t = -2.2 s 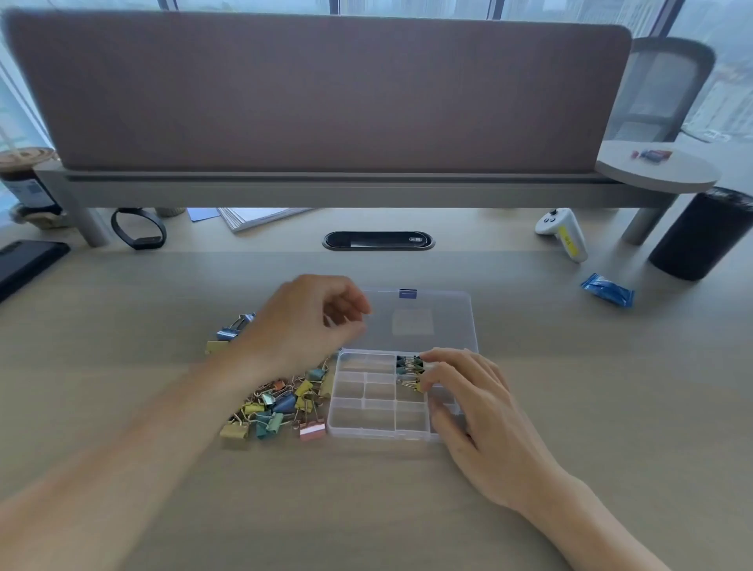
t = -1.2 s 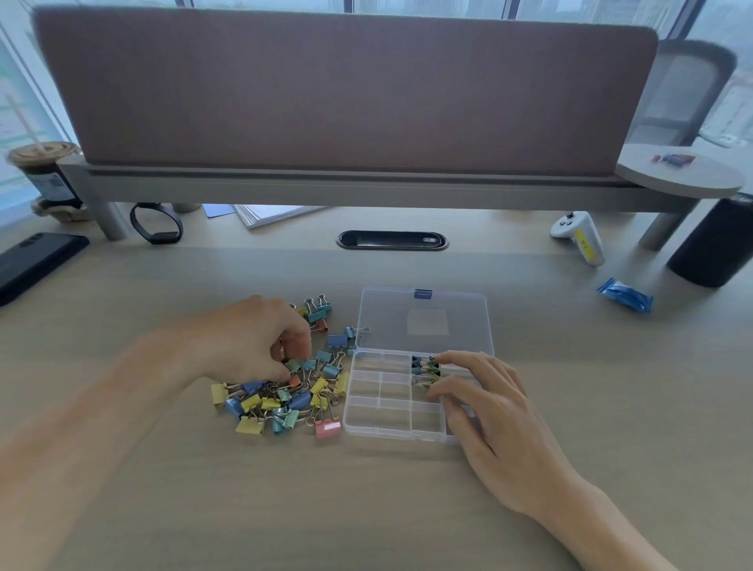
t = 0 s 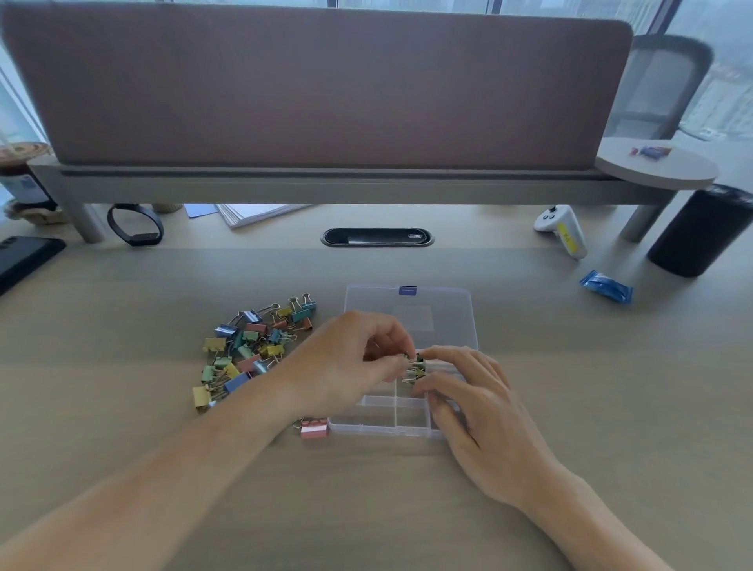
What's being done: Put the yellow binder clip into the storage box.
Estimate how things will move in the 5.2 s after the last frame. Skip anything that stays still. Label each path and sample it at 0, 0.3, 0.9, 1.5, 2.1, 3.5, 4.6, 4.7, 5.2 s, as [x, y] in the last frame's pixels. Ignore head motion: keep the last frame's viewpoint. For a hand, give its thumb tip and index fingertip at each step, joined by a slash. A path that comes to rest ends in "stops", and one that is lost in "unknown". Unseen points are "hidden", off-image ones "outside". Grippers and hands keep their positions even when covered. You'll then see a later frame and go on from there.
light green binder clip: [411, 360] [411, 378] [406, 383] [400, 387] stops
yellow binder clip: [274, 350] [274, 350] [274, 350] [274, 350] [274, 350] [369, 366] [416, 378] stops
left hand: [406, 360]/[416, 361] [410, 381]/[418, 380] [405, 380]/[413, 378] [331, 307]/[339, 306] [265, 341]/[293, 328] [372, 375]/[364, 363] [411, 384]/[421, 377] [411, 384]/[423, 379] [418, 392]/[428, 388]

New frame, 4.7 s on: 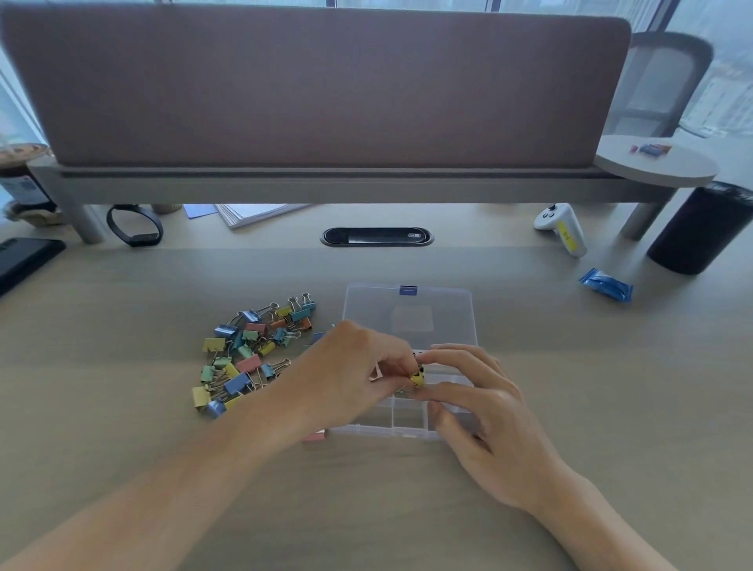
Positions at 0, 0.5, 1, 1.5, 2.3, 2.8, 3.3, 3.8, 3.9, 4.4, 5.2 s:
green binder clip: [246, 352] [246, 352] [246, 352] [246, 352] [246, 352] [262, 333] [326, 348] [403, 366] [398, 364] [409, 378] [410, 380]
left hand: [411, 383]/[422, 378] [418, 391]/[427, 387] [416, 385]/[419, 382] [404, 378]/[414, 372] [255, 330]/[244, 321] [270, 338]/[262, 331] [338, 308]/[335, 313] [411, 370]/[411, 369] [409, 373]/[406, 369] [409, 377]/[417, 379] [403, 381]/[418, 388]

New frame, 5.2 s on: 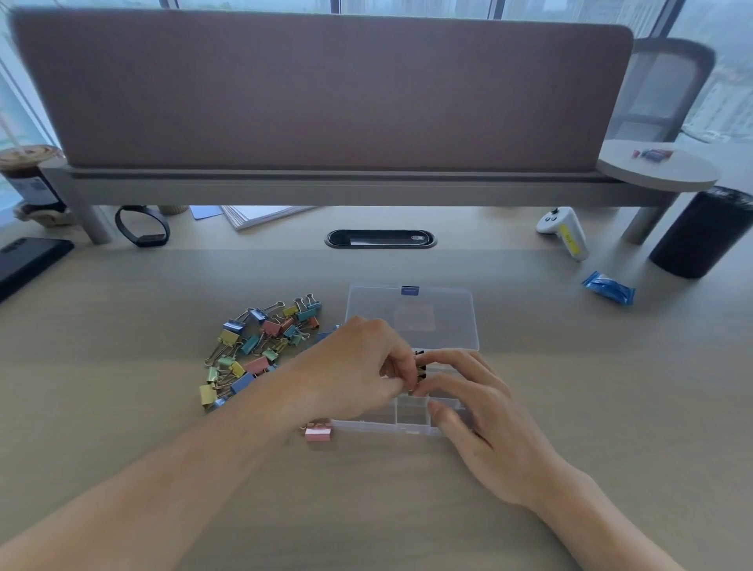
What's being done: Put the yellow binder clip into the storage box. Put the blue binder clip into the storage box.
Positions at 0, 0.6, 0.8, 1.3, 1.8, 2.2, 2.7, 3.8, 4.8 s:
teal blue binder clip: [302, 368] [302, 368] [302, 368] [302, 368] [302, 368] hidden hidden [422, 381] [418, 381]
left hand: [407, 381]/[422, 388] [401, 381]/[417, 374] [403, 383]/[417, 373] [413, 379]/[418, 366] [320, 346]/[334, 338] [331, 362]/[333, 350] [322, 356]/[331, 353] [414, 385]/[425, 375] [401, 356]/[422, 349]
right hand: [435, 399]/[410, 398] [446, 386]/[426, 378] [438, 395]/[419, 392] [436, 400]/[416, 400] [432, 399]/[417, 402] [432, 400]/[417, 402] [433, 400]/[416, 401] [436, 401]/[416, 400] [427, 389]/[430, 380]

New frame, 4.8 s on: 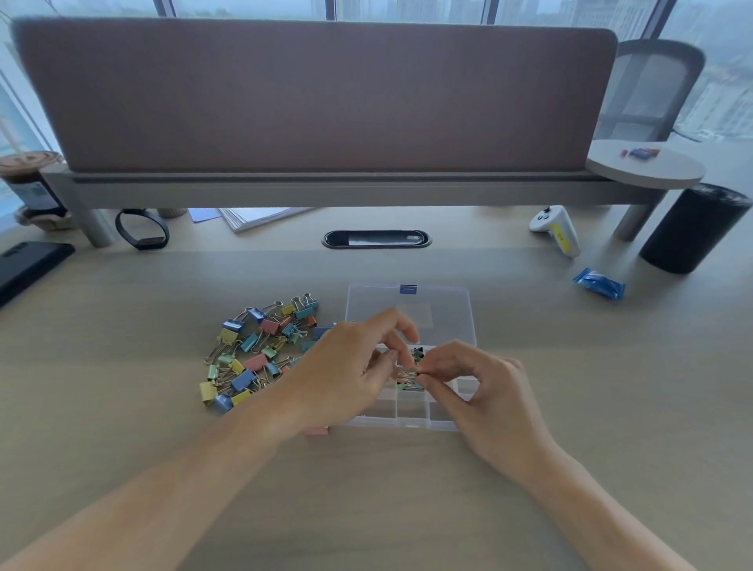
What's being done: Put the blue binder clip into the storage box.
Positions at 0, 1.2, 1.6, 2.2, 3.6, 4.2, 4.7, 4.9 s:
light blue binder clip: hidden hidden hidden hidden [375, 310] [422, 398] [424, 392] [424, 391]
small blue binder clip: hidden [338, 328] [338, 328] [338, 328] [362, 333] stops
left hand: [396, 351]/[416, 343] [315, 296]/[325, 292] [324, 293]/[323, 294] [322, 313]/[341, 310] [368, 308]/[366, 304] [415, 397]/[412, 391] [423, 393]/[413, 392] [414, 390]/[418, 381]
right hand: [422, 382]/[424, 374] [429, 410]/[415, 381] [431, 410]/[420, 385] [433, 405]/[425, 379] [440, 396]/[428, 375] [436, 406]/[431, 393] [431, 412]/[422, 404] [431, 412]/[423, 407]

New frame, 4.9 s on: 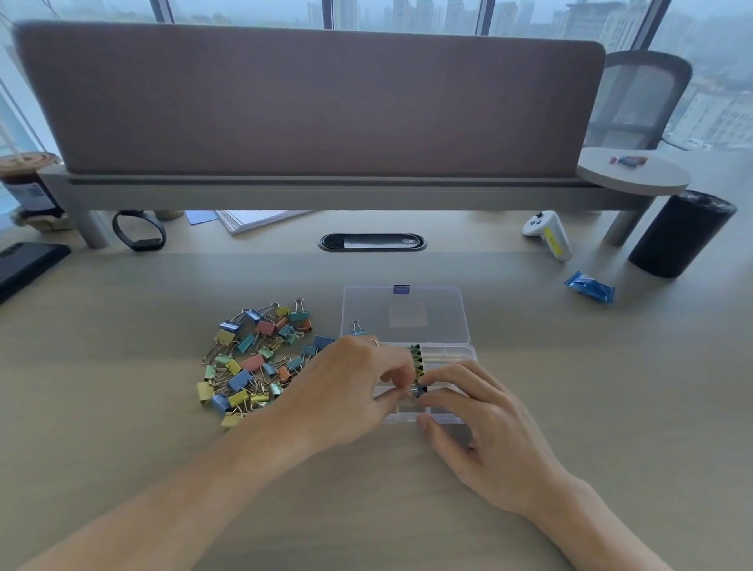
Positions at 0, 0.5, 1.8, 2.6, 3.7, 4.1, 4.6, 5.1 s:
left hand: [409, 389]/[413, 381] [403, 388]/[410, 376] [330, 346]/[335, 339] [412, 388]/[419, 381] [431, 385]/[415, 375] [431, 384]/[413, 379] [394, 354]/[395, 355] [333, 331]/[348, 327]
right hand: [425, 411]/[418, 406] [427, 412]/[416, 406] [430, 412]/[422, 403] [436, 419]/[422, 409] [450, 400]/[445, 390] [444, 404]/[445, 388] [427, 423]/[420, 405] [430, 417]/[429, 415]

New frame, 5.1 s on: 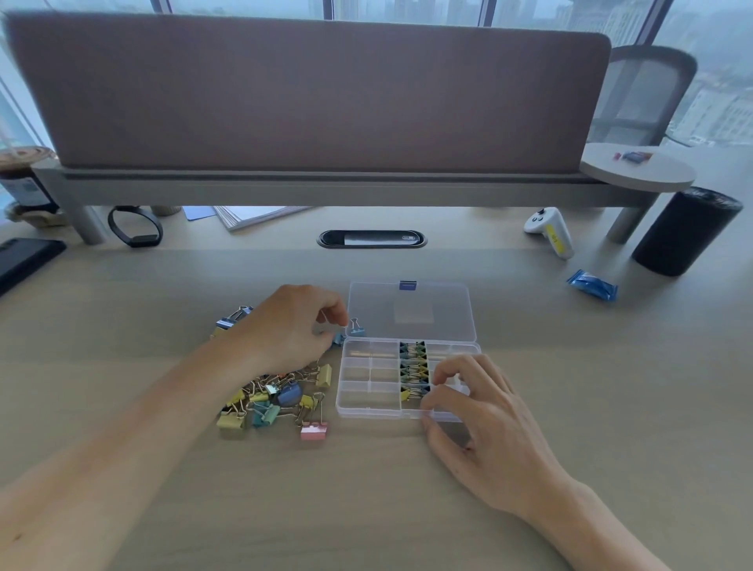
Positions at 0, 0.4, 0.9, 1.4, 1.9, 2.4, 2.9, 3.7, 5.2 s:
teal binder clip: [339, 338] [328, 336] [387, 331] [419, 370] [427, 383] [428, 385] [426, 389] [424, 391] hidden
left hand: [331, 329]/[346, 325] [336, 344]/[346, 332] [385, 342]/[400, 342] [419, 373]/[420, 366] [425, 382]/[431, 374] [433, 400]/[431, 378] [406, 379]/[425, 366] [266, 377]/[271, 373] [411, 391]/[421, 392]

